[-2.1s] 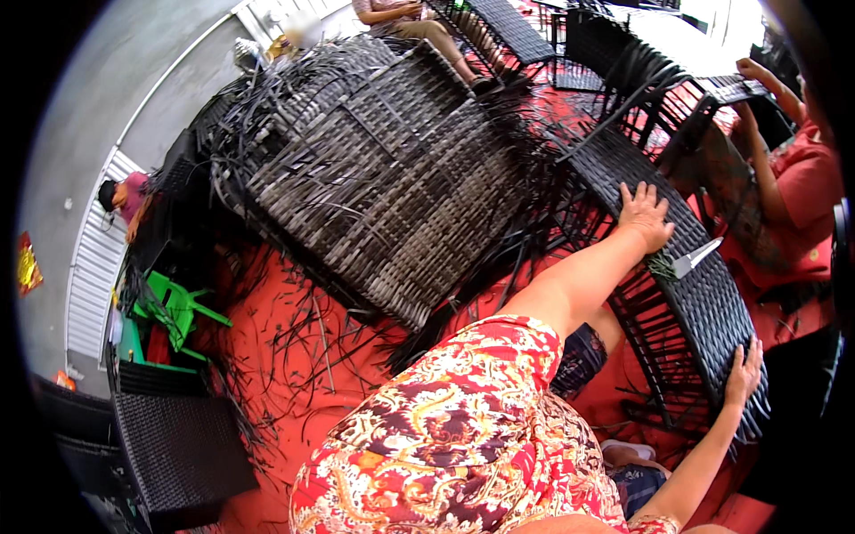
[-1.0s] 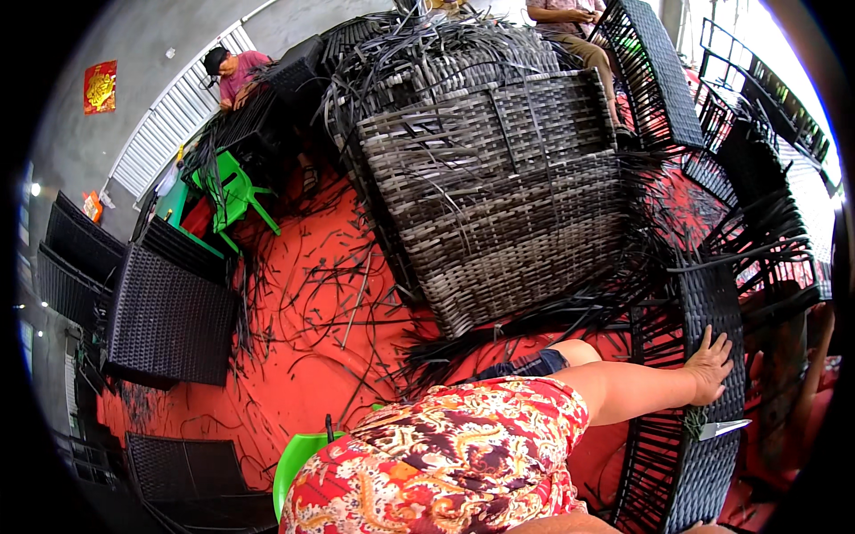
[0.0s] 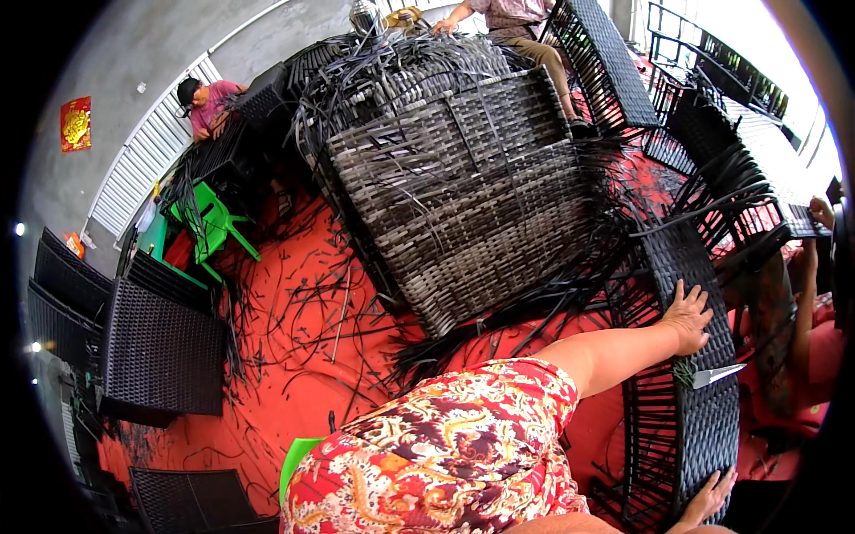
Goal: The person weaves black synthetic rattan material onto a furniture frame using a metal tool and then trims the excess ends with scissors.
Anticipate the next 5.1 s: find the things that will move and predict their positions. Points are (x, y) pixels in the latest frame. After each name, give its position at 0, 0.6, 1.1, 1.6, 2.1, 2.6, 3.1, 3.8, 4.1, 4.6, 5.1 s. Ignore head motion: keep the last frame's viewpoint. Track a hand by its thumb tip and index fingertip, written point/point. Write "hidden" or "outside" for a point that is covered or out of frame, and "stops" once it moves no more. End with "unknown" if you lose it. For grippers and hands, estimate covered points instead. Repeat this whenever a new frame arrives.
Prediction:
left hand: (705, 338)/(708, 310) (706, 339)/(709, 313) (707, 341)/(710, 315) (704, 334)/(707, 308) (697, 325)/(701, 300) (687, 307)/(691, 284) (691, 297)/(696, 274) (691, 305)/(696, 283) (690, 308)/(694, 285) (692, 314)/(697, 288) (693, 317)/(698, 292)

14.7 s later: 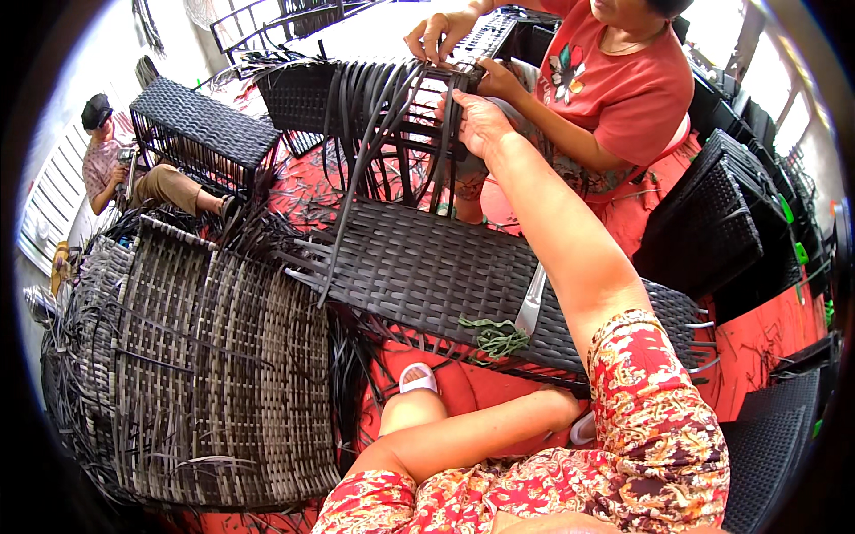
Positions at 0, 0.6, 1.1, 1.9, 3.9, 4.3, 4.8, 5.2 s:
right hand: (454, 87)/(443, 93) (477, 133)/(475, 130) (575, 225)/(566, 231) (567, 226)/(559, 234) stops

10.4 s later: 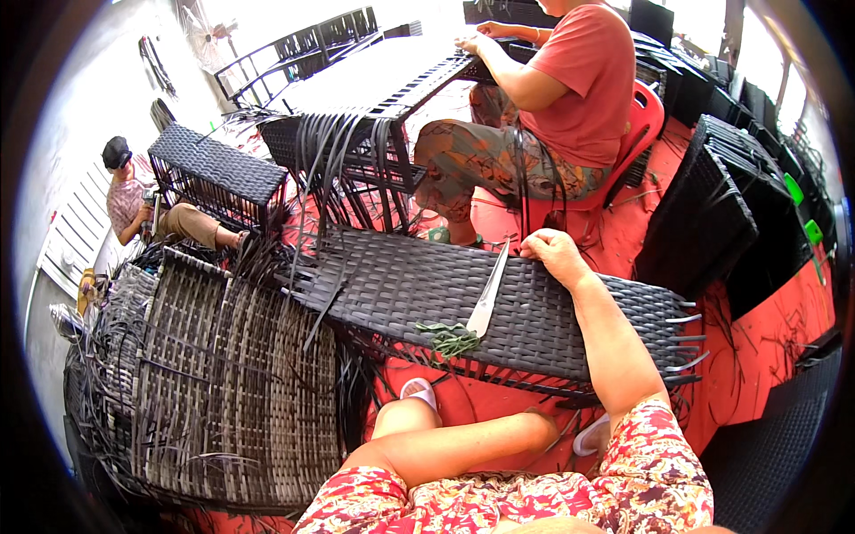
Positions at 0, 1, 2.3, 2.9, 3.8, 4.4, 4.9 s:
left hand: (542, 448)/(573, 420) (551, 438)/(567, 421) (570, 434)/(580, 419) (565, 431)/(581, 409) (585, 427)/(602, 410) (560, 435)/(578, 421) (565, 435)/(574, 419)

